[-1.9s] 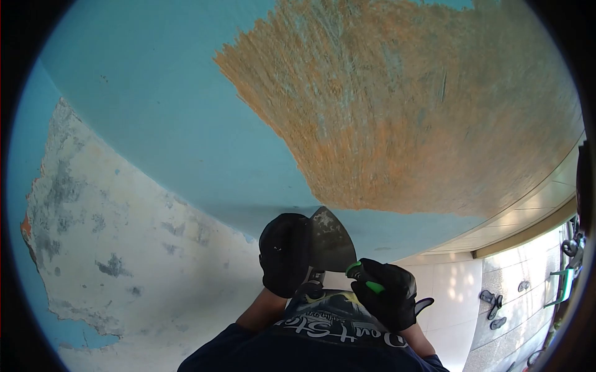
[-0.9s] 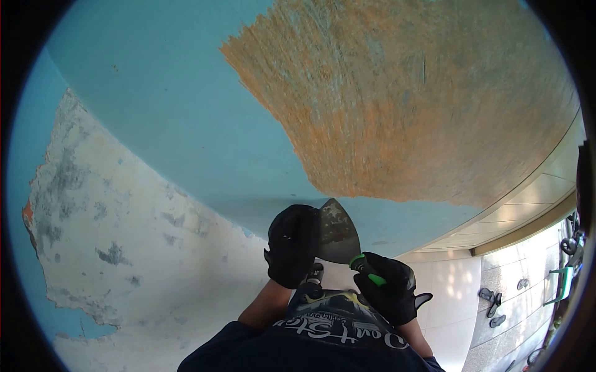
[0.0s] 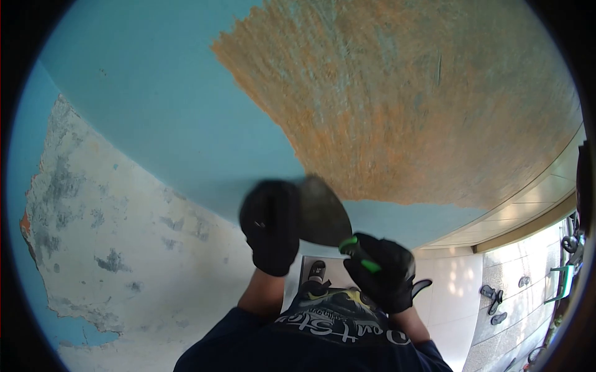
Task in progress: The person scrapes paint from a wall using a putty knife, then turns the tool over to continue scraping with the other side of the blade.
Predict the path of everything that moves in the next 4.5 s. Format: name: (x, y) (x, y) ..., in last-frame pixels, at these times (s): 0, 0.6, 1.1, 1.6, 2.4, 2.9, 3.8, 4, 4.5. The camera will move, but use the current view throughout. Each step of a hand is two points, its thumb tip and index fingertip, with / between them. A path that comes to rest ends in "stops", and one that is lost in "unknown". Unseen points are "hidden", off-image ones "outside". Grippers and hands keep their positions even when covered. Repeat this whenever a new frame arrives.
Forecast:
putty knife with green and black handle: (336, 232) (347, 250) (325, 235) (348, 250) (340, 249) (343, 249) (345, 249) (315, 232) (345, 249)
left hand: (288, 193)/(287, 190) (308, 217)/(309, 215) (269, 198)/(276, 197) (308, 214)/(310, 213) (301, 218)/(301, 214) (305, 216)/(306, 215) (307, 217)/(306, 215) (263, 195)/(265, 197) (306, 216)/(310, 218)
right hand: (349, 264)/(359, 237) (358, 276)/(367, 254) (344, 261)/(352, 238) (363, 278)/(370, 256) (355, 278)/(360, 257) (354, 277)/(362, 256) (358, 275)/(364, 253) (337, 263)/(340, 240) (358, 280)/(365, 258)

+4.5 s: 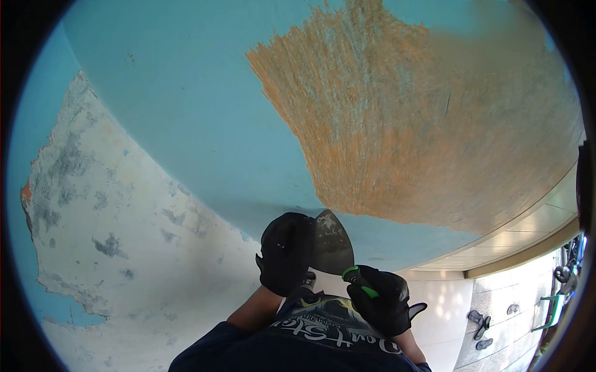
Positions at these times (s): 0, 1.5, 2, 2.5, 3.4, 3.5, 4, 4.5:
putty knife with green and black handle: (341, 260) (326, 250) (358, 297) (334, 288) (332, 262) (333, 261) (336, 255) (332, 263)
left hand: (307, 224)/(310, 228) (288, 207)/(289, 209) (326, 285)/(329, 274) (312, 266)/(313, 248) (335, 294)/(317, 265) (336, 293)/(320, 265) (332, 286)/(319, 260) (329, 297)/(318, 266)
right hand: (350, 291)/(359, 271) (333, 280)/(342, 262) (393, 315)/(397, 296) (333, 325)/(346, 314) (359, 226)/(349, 216) (357, 226)/(352, 218) (355, 228)/(362, 218) (351, 232)/(352, 228)

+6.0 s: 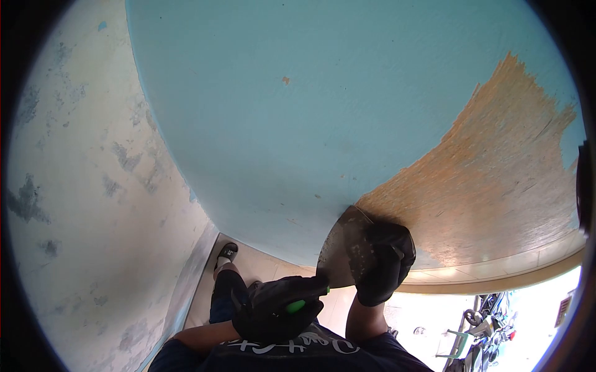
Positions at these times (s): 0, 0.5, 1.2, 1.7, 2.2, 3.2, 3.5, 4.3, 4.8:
right hand: (379, 246)/(368, 241) (377, 245)/(366, 240) (359, 244)/(366, 244) (358, 243)/(370, 241) (377, 239)/(375, 233) (375, 246)/(365, 241) (376, 242)/(367, 240) (385, 240)/(377, 237) (378, 245)/(367, 242)

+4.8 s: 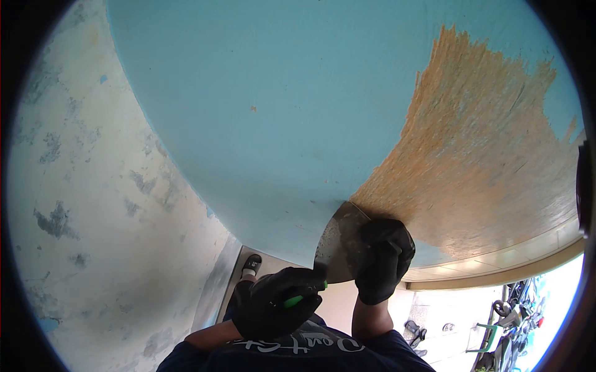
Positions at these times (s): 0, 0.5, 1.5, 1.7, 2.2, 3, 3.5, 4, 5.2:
putty knife with green and black handle: (328, 268) (328, 270) (326, 266) (329, 261) (327, 265) (322, 265) (323, 271) (330, 260) (347, 299)
left hand: (318, 301)/(319, 275) (318, 304)/(318, 282) (315, 299)/(317, 277) (313, 298)/(319, 275) (313, 300)/(315, 277) (307, 299)/(310, 278) (307, 303)/(311, 285) (310, 295)/(317, 273) (323, 329)/(334, 315)
right hand: (375, 242)/(364, 241) (371, 246)/(361, 243) (374, 244)/(364, 241) (383, 241)/(372, 236) (372, 238)/(368, 240) (371, 244)/(362, 239) (379, 247)/(365, 242) (388, 239)/(376, 238) (322, 322)/(322, 304)

